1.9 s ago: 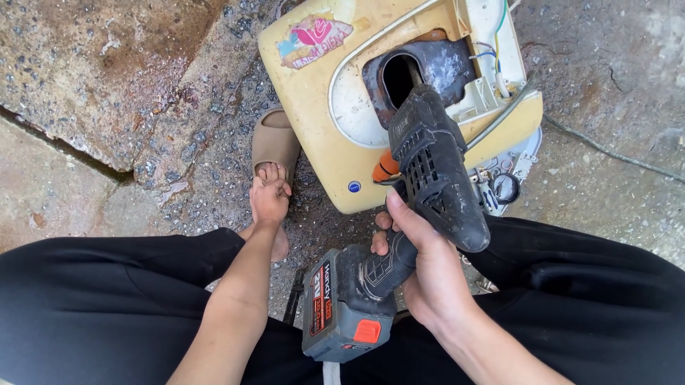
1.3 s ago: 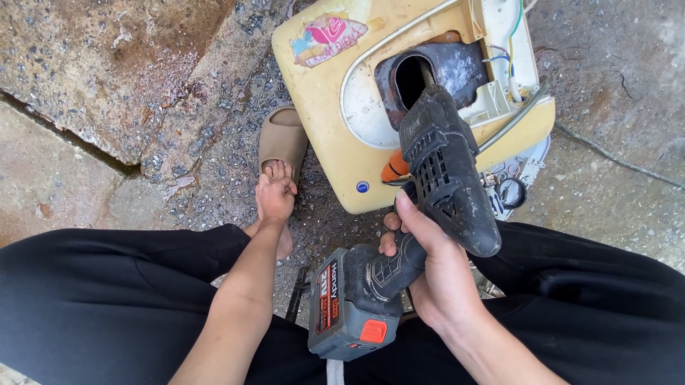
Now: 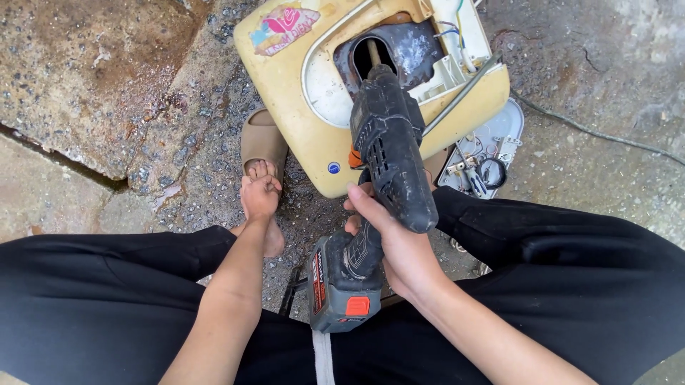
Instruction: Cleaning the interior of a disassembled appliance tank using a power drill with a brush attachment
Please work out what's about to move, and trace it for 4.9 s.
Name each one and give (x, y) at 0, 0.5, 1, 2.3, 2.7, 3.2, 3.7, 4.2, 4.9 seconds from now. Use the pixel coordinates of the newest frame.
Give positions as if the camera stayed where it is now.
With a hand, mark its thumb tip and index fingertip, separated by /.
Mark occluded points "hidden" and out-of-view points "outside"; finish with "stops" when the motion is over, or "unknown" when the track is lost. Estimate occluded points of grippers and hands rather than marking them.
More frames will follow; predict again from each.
black cordless power tool with grey battery: (380, 195) (413, 173) (532, 119) (497, 174) (500, 171) (492, 166) (494, 181) (505, 183) (476, 168)
right hand: (353, 183)/(356, 190) (379, 166)/(385, 176) (533, 159)/(533, 125) (482, 192)/(476, 143) (473, 203)/(475, 156) (472, 186)/(465, 141) (492, 197)/(469, 144) (502, 202)/(478, 145) (469, 188)/(469, 135)

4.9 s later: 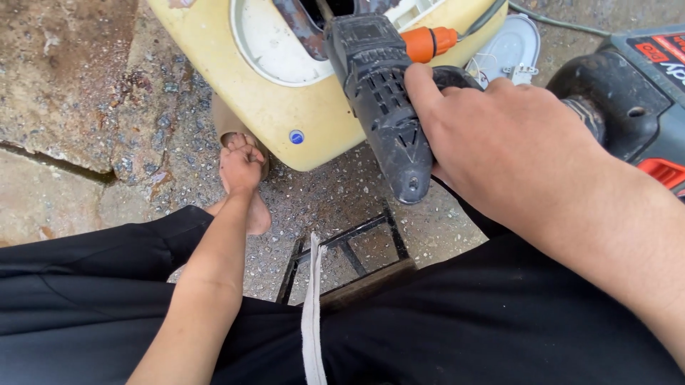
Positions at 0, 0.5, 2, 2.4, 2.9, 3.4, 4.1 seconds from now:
black cordless power tool with grey battery: (449, 107) (444, 104) (449, 103) (448, 101) (448, 102) (446, 101) (417, 95)
right hand: (444, 136)/(435, 62) (448, 141)/(431, 67) (440, 130)/(427, 56) (439, 129)/(424, 53) (439, 124)/(426, 53) (389, 147)/(443, 71) (419, 135)/(441, 37)

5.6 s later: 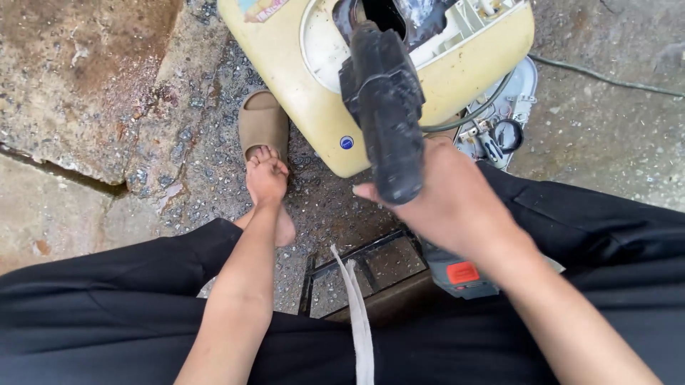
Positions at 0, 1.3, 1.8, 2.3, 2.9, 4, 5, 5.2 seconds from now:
black cordless power tool with grey battery: (396, 150) (386, 180) (368, 181) (357, 170) (360, 166) (425, 152) (376, 155) (383, 163)
left hand: (279, 172)/(285, 175) (275, 181)/(287, 171) (280, 176)/(290, 173) (282, 174)/(289, 176) (284, 170)/(286, 169) (288, 176)/(288, 174) (282, 171)/(279, 147) (290, 144)/(300, 138)
right hand: (366, 195)/(394, 192) (355, 161)/(355, 155) (339, 148)/(342, 147) (356, 125)/(354, 162) (370, 130)/(358, 168) (394, 205)/(386, 220) (297, 198)/(327, 183) (306, 216)/(329, 207)

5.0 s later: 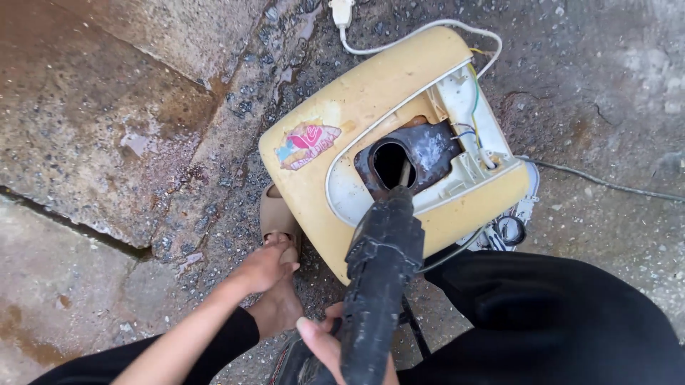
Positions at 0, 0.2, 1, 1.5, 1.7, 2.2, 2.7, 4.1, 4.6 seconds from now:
black cordless power tool with grey battery: (377, 289) (382, 302) (368, 369) (375, 370) (379, 370) (378, 352) (384, 348) (387, 347) (398, 343)
left hand: (292, 267)/(290, 241) (306, 300)/(314, 282) (289, 203)/(294, 174) (304, 179)/(308, 154) (323, 213)/(321, 185) (251, 261)/(240, 259) (282, 240)/(273, 240) (274, 242)/(260, 244) (268, 244)/(255, 244)
right hand: (308, 331)/(334, 309) (316, 354)/(335, 338) outside/(343, 362) (339, 384)/(352, 354) outside/(354, 356) (342, 369)/(353, 343) (348, 366)/(359, 343) (362, 343)/(362, 336) (368, 345)/(368, 331)

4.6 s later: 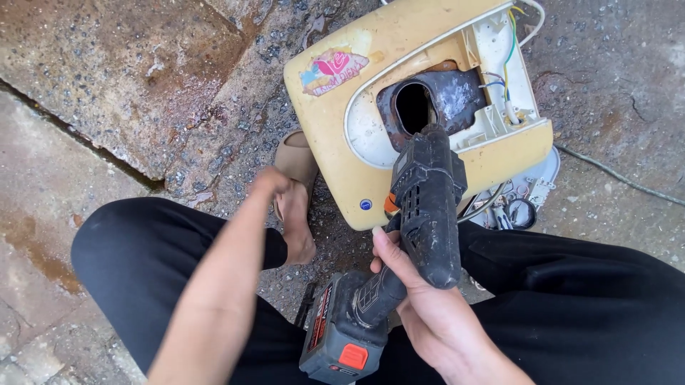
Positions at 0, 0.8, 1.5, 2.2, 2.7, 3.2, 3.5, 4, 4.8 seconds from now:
black cordless power tool with grey battery: (409, 248) (422, 248) (320, 168) (343, 188) (342, 194) (341, 206) (340, 208) (339, 215) (314, 189)
grey-green hose: (484, 209) (484, 209) (484, 209) (445, 207) (436, 199) (444, 199) (444, 199) (456, 203) (488, 207)
left hand: (285, 183)/(272, 182) (426, 284)/(418, 205) (333, 160)/(345, 164) (358, 168)/(370, 169) (355, 171)/(368, 168) (351, 178)/(367, 178) (349, 179)/(368, 180) (348, 207)/(361, 201) (323, 200)/(334, 189)
right hand: (380, 244)/(380, 237) (435, 213)/(407, 202) (538, 91)/(544, 78) (419, 212)/(419, 213) (419, 207)/(421, 209) (426, 210)/(420, 209) (423, 212)/(419, 215) (429, 214)/(429, 222) (472, 219)/(460, 213)

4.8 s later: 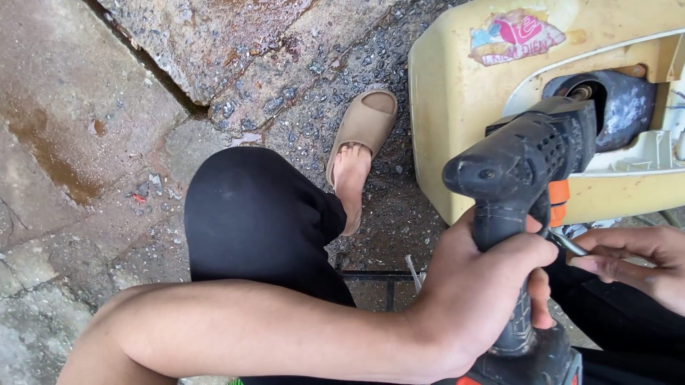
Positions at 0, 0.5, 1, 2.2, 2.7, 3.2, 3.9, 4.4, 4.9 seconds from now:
black cordless power tool with grey battery: (512, 225) (517, 228) (521, 233) (519, 244) (516, 246) (518, 245) (517, 247) (514, 252) (514, 252)
grey-green hose: (569, 246) (584, 250) (582, 258) (577, 263) (574, 266) (577, 267) (575, 269) stops
left hand: (542, 251)/(536, 231) (553, 244)/(556, 246) (556, 252)/(559, 256) (553, 264)/(555, 260) (555, 266)/(557, 263) (558, 267)/(555, 262) (557, 271)/(554, 263) (553, 276)/(551, 268) (553, 276)/(552, 265)
right hand: (590, 270)/(572, 258) (597, 270)/(578, 259) (598, 276)/(582, 259) (586, 279)/(575, 272) (589, 279)/(576, 274) (590, 278)/(578, 274) (589, 282)/(573, 278) (586, 283)/(574, 283) (584, 283)/(580, 293)

